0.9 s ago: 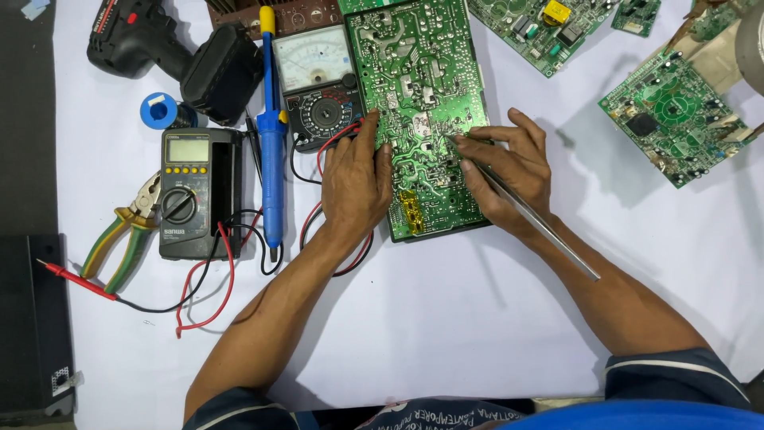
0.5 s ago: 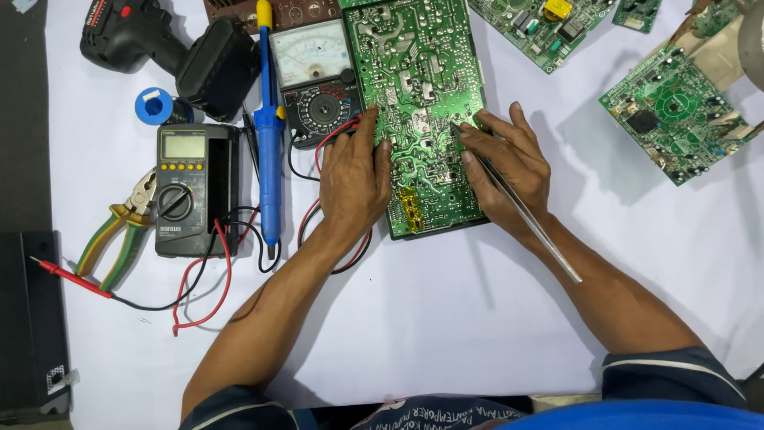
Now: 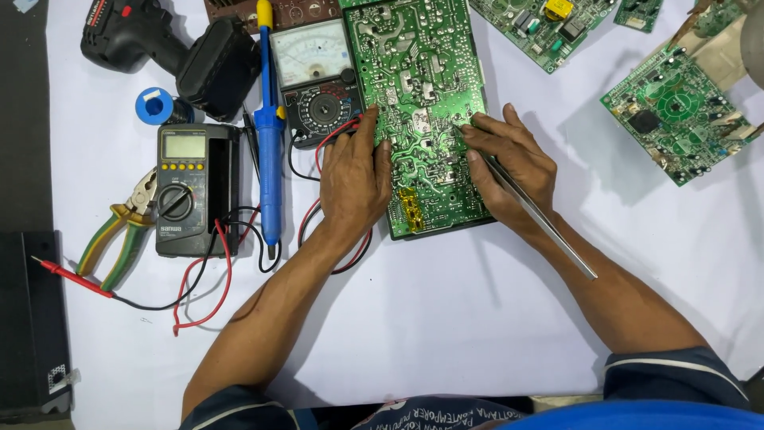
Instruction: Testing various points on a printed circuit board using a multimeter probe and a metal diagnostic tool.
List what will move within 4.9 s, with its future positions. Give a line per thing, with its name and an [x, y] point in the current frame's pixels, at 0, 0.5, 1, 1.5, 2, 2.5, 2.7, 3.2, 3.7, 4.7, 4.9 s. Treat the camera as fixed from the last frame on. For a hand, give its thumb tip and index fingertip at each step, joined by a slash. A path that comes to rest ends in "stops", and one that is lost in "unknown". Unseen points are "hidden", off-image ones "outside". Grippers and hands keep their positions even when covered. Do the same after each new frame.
long metal tweezers: [529, 205] [532, 208] [548, 205] [522, 210] [514, 222] [496, 222] [496, 229] [514, 216] [516, 229] [510, 221] [520, 222]
right hand: [467, 149]/[463, 140] [472, 153]/[468, 151] [472, 151]/[470, 149] [464, 153]/[463, 149] [442, 172]/[440, 163] [440, 169]/[437, 159] [441, 174]/[438, 163] [450, 164]/[445, 153] [451, 173]/[447, 170] [444, 173]/[435, 164] [444, 177]/[438, 170]

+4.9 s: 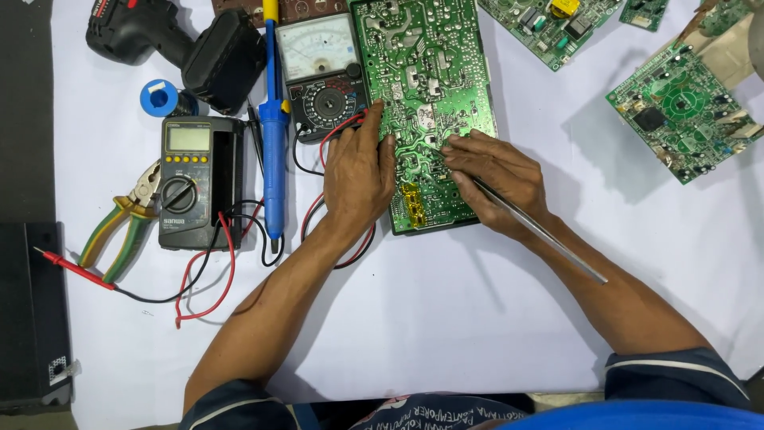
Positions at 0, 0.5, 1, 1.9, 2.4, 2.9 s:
long metal tweezers: [524, 219] [523, 216] [529, 216] [547, 193] [550, 190] [511, 228]
right hand: [448, 173]/[443, 165] [439, 179]/[431, 166] [442, 183]/[434, 175] [451, 192]/[440, 188] [453, 196]/[444, 192] [429, 219]/[417, 203]

